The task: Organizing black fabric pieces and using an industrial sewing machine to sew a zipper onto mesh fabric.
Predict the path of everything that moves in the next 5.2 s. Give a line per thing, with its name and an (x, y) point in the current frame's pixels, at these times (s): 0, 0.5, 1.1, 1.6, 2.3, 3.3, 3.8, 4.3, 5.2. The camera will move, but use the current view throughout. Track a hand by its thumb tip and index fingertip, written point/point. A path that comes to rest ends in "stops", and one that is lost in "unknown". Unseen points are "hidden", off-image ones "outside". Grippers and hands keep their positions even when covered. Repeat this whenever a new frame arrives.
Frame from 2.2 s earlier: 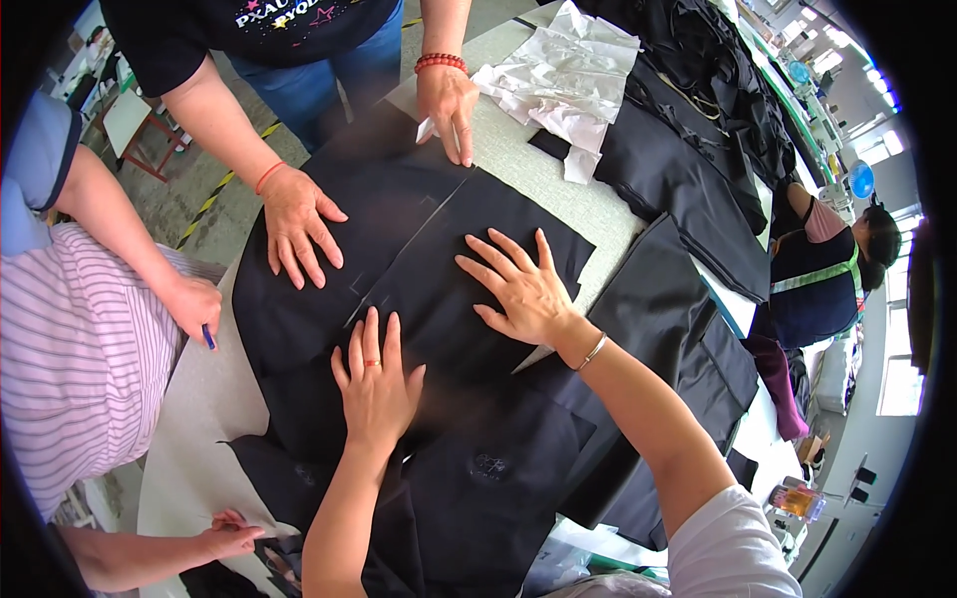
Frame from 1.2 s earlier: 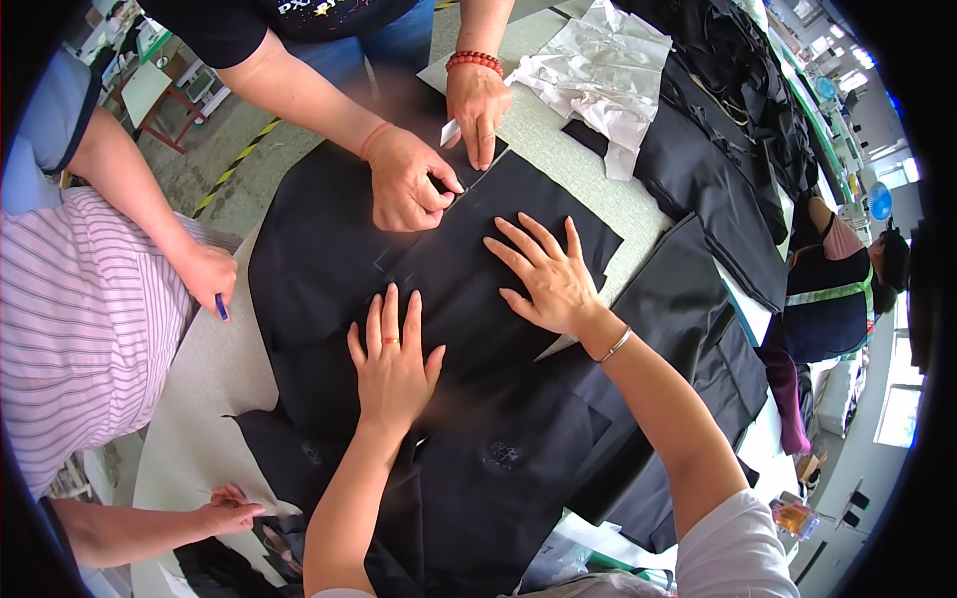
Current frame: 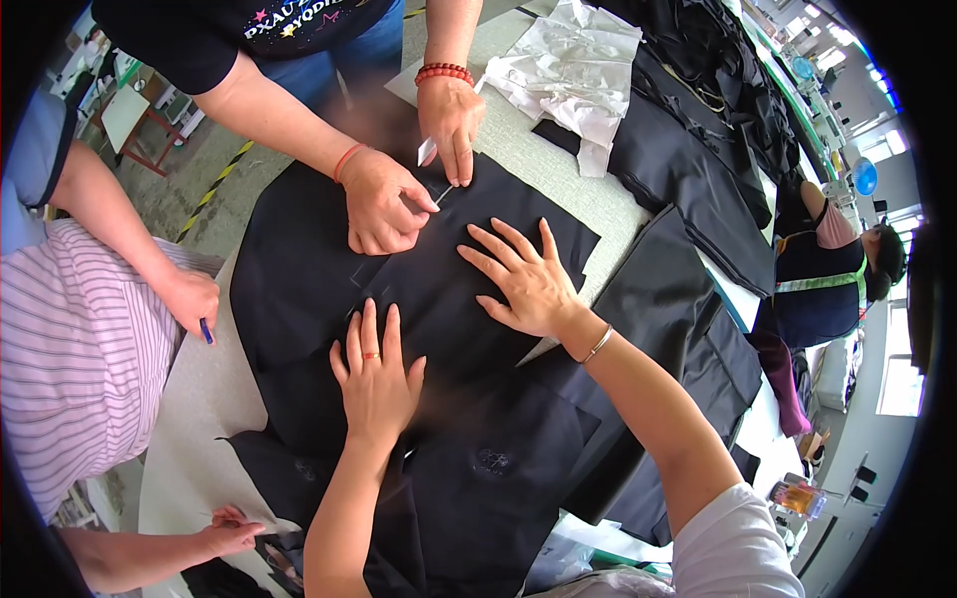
black fabric garment panel: (392, 538) (392, 538) (392, 538) (392, 538) (392, 538) (420, 558) (414, 536) (425, 565) (433, 557)

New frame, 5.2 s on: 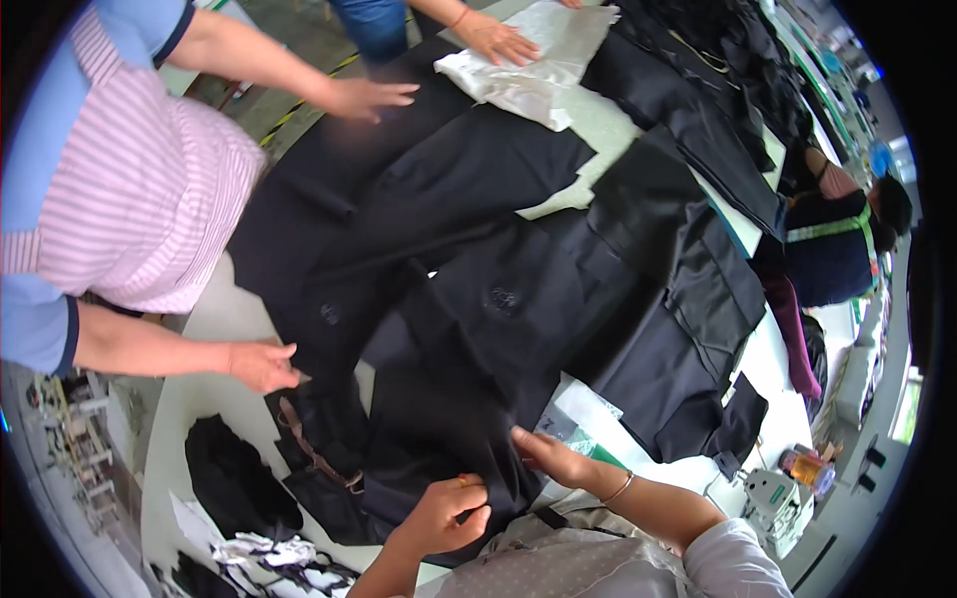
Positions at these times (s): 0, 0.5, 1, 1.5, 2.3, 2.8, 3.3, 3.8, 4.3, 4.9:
black fabric garment panel: (437, 416) (434, 416) (435, 434) (489, 434) (442, 277) (418, 245) (413, 231) (357, 267) (455, 283) (493, 240)
left hand: (484, 510)/(479, 506) (498, 531)/(478, 533) (399, 490)/(399, 494) (370, 376)/(381, 355) (284, 264)/(284, 281) (259, 277)/(260, 274) (222, 276)/(229, 276) (107, 287)/(101, 279) (459, 183)/(464, 141) (452, 348)/(423, 318)
right hand: (510, 433)/(498, 444) (511, 468)/(536, 456) (492, 476)/(528, 474) (544, 373)/(562, 389) (547, 211)/(545, 197) (568, 114)/(572, 106) (594, 114)/(596, 105) (545, 293)/(540, 288) (460, 212)/(476, 231) (596, 146)/(577, 153)

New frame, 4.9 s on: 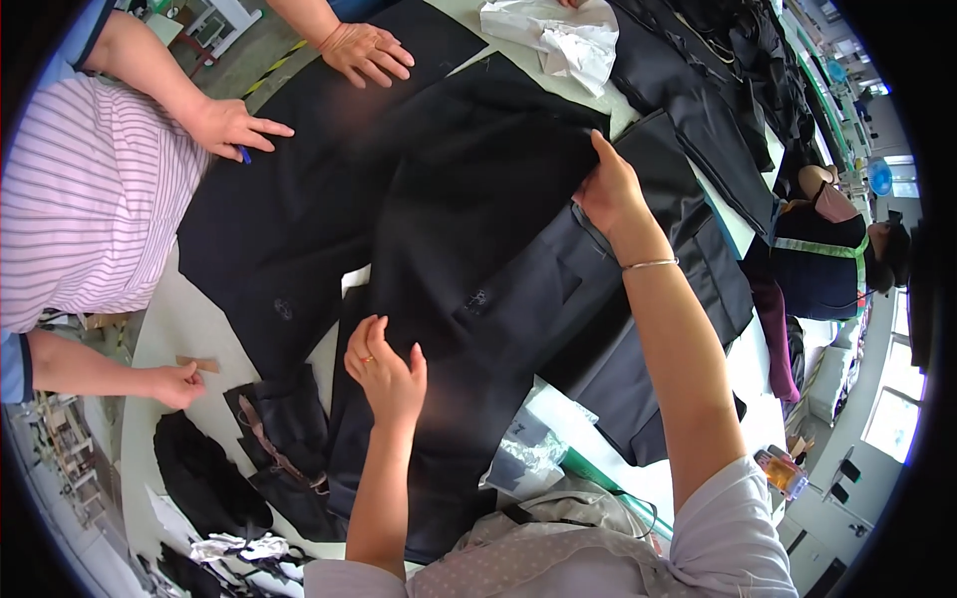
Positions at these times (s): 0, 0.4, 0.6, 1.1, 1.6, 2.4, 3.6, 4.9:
black fabric garment panel: (464, 224) (452, 233) (453, 229) (425, 196) (486, 203) (372, 30) stops
left hand: (414, 347)/(382, 317) (384, 367)/(356, 336) (369, 367)/(353, 353) (265, 366)/(269, 364) (339, 421)/(346, 426) (449, 390)/(431, 348) (446, 396)/(440, 356) (447, 395)/(440, 355)
right hand: (588, 129)/(565, 134) (567, 177)/(568, 179) (558, 179)/(560, 182) (590, 136)/(585, 143) (622, 135)/(608, 130) (519, 288)/(525, 252) unknown

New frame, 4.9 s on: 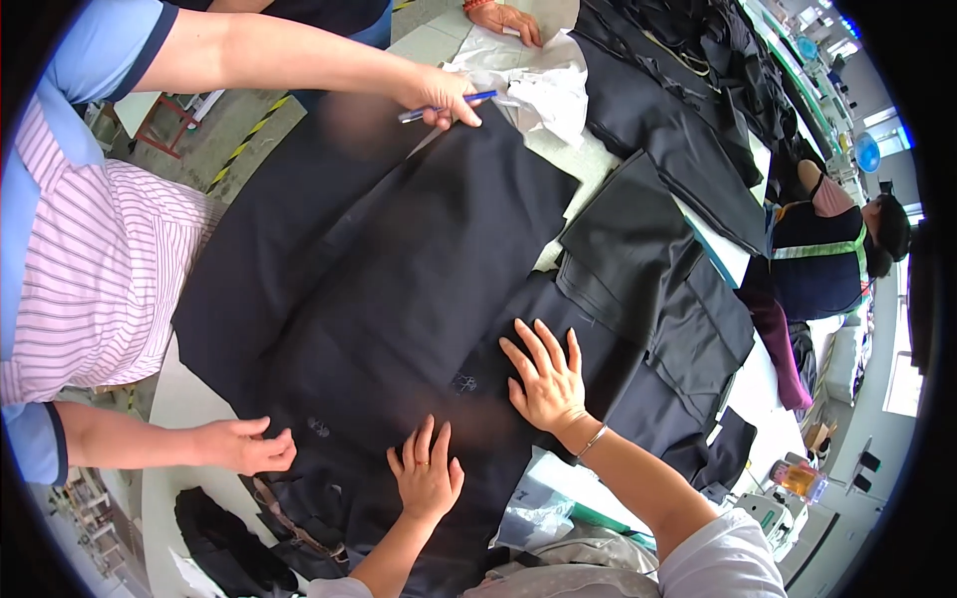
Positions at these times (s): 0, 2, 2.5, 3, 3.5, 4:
black fabric garment panel: (411, 292) (421, 275) (439, 258) (446, 246) (434, 248) (444, 248)
left hand: (455, 462)/(445, 427) (579, 363)/(583, 355) (565, 340)/(567, 341) (364, 286)/(362, 266) (316, 293)/(300, 300) (327, 295)/(316, 267)
right hand: (513, 383)/(506, 342) (535, 188)/(542, 164) (538, 166)/(547, 145) (541, 170)/(557, 160) (540, 176)/(554, 170) (526, 190)/(542, 185)

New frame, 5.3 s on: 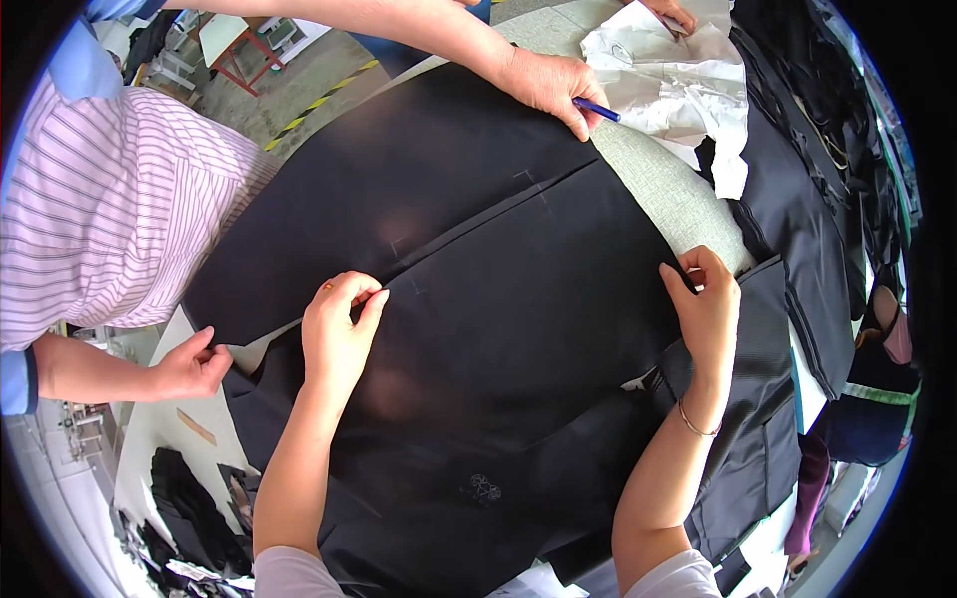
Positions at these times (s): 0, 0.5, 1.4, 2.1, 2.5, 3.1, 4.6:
left hand: (383, 293)/(371, 296) (387, 286)/(375, 291) (381, 291)/(371, 284) (628, 512)/(646, 497) (629, 484)/(646, 474) stops
right hand: (666, 271)/(686, 272) (670, 266)/(687, 269) (660, 264)/(681, 267) (740, 243)/(724, 259) (729, 238)/(714, 255) (710, 232)/(701, 247) (702, 228)/(698, 242)

